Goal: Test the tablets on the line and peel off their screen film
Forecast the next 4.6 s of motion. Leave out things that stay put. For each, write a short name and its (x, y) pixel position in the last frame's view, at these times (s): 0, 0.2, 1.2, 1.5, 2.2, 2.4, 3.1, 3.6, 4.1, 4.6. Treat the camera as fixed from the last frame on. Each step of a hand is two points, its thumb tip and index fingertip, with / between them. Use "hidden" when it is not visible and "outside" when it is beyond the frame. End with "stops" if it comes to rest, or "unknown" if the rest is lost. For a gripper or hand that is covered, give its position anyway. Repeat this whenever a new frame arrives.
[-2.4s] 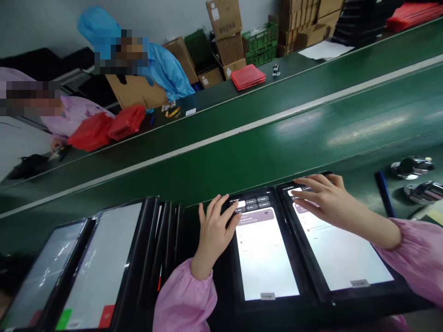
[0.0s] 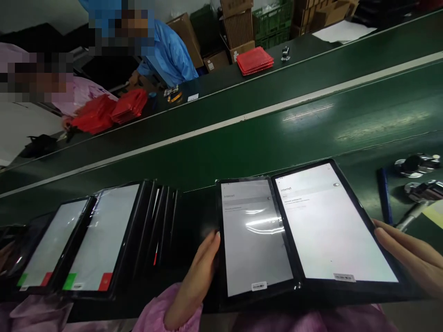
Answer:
black tablet: (255, 237) (253, 240) (250, 147) stops
black tablet: (332, 227) (334, 229) (344, 129) stops
clear screen film: hidden hidden (319, 221) (319, 221) (319, 221) (319, 221) (321, 253) (345, 300) (347, 307) (303, 229)
white pen: (411, 215) (411, 215) (411, 215) (411, 215) (411, 215) (411, 215) (411, 215) (409, 214) (389, 191) (389, 191)
left hand: (217, 235)/(225, 229) (215, 234)/(214, 228) (246, 191)/(242, 185) (254, 198)/(247, 187) (285, 173)/(283, 172) (297, 193)/(295, 190) (327, 261)/(333, 263) outside outside (277, 198)/(281, 205)

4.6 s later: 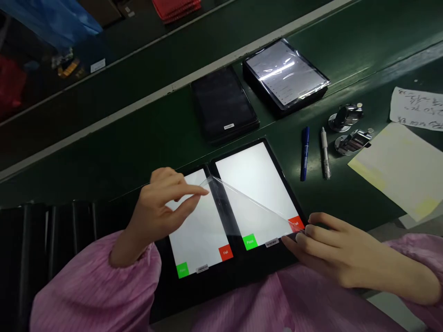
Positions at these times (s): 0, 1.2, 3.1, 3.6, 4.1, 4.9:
clear screen film: (239, 214) (244, 207) (255, 199) stops
clear screen film: (198, 226) (198, 226) hidden hidden (165, 263) (157, 167)
left hand: (198, 189)/(206, 196) (185, 182)/(187, 174) unknown
right hand: (302, 239)/(283, 239) (234, 184)/(236, 194) (243, 244)/(242, 243) (215, 180)/(204, 167) (211, 310)/(223, 302) (175, 150)/(174, 147)

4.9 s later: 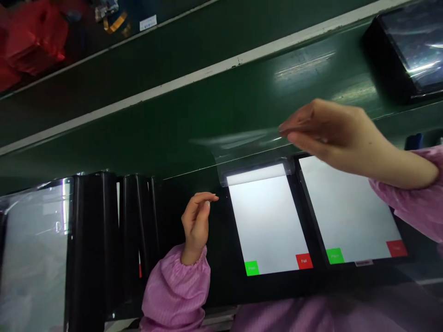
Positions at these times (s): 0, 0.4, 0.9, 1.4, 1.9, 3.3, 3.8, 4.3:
clear screen film: (246, 152) (254, 163) (257, 183) (263, 204) (267, 221) hidden hidden hidden
left hand: (207, 199)/(212, 197) (219, 216)/(220, 212) (225, 241)/(225, 226) (266, 210)/(211, 177) (213, 237)/(215, 213) (217, 178)/(216, 165) (254, 171)/(251, 164) (263, 184)/(249, 167)
right hand: (289, 137)/(288, 133) (299, 152)/(297, 148) (310, 190)/(311, 186) (310, 208)/(310, 202) (317, 236)/(304, 228) (357, 148)/(340, 129) unknown

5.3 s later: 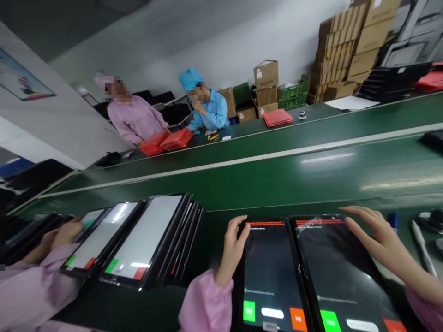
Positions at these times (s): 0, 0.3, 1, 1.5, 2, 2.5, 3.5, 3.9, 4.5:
black tablet: (271, 275) (271, 275) (271, 275) (271, 275) (271, 275) (271, 275) (272, 270) (271, 272) (273, 261)
black tablet: (344, 275) (344, 275) (344, 275) (344, 275) (344, 275) (344, 275) (344, 272) (345, 276) (337, 261)
clear screen film: (344, 275) (344, 275) (344, 275) (344, 275) (344, 275) (344, 275) (344, 272) (345, 276) (337, 261)
left hand: (249, 225)/(248, 219) (245, 291)/(240, 268) (241, 259)/(241, 246) (251, 246)/(253, 241) (251, 237)/(254, 230) (251, 236)/(254, 230) (256, 228)/(244, 213) (258, 234)/(246, 214) (261, 306)/(267, 282)
right hand: (342, 221)/(334, 215) (359, 297)/(346, 289) (332, 290)/(323, 280) (319, 244)/(311, 234) (310, 235)/(305, 229) (310, 233)/(306, 229) (349, 230)/(342, 208) (345, 232)/(342, 208) (367, 310)/(332, 287)

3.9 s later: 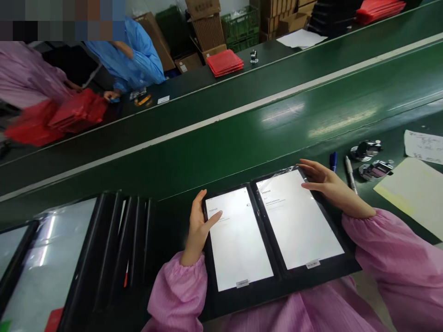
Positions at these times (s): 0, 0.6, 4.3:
black tablet: (239, 239) (279, 121) (279, 121)
black tablet: (299, 219) (317, 105) (317, 105)
clear screen film: (299, 219) (293, 210) hidden
left hand: (221, 209)/(206, 191) (236, 265)/(236, 248) (184, 199)/(190, 185)
right hand: (299, 183)/(296, 160) (314, 239)/(290, 236) (383, 168)/(381, 156)

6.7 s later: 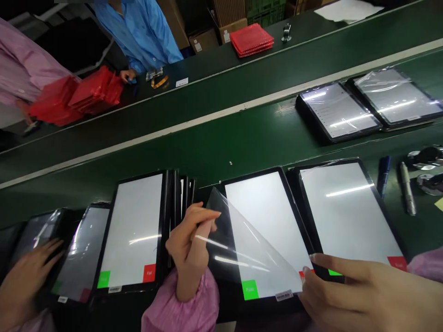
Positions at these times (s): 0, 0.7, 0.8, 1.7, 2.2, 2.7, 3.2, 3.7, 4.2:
clear screen film: (246, 249) (251, 142) (250, 136) (234, 150) (226, 139) (252, 186) (299, 229) (318, 229) (318, 229)
clear screen film: (350, 217) (350, 217) (350, 217) (350, 217) (350, 217) (350, 217) (350, 217) (342, 204) (297, 165)
left hand: (208, 217)/(222, 213) (261, 328)/(221, 252) (275, 321)/(222, 263) (216, 169)/(205, 169) (202, 158)/(192, 159) (221, 206)/(218, 211) (328, 313)/(330, 306) (358, 257)/(368, 296) (280, 145)/(272, 145)
right hand: (343, 330)/(306, 308) (268, 133)/(281, 129) (273, 133)/(285, 130) unknown

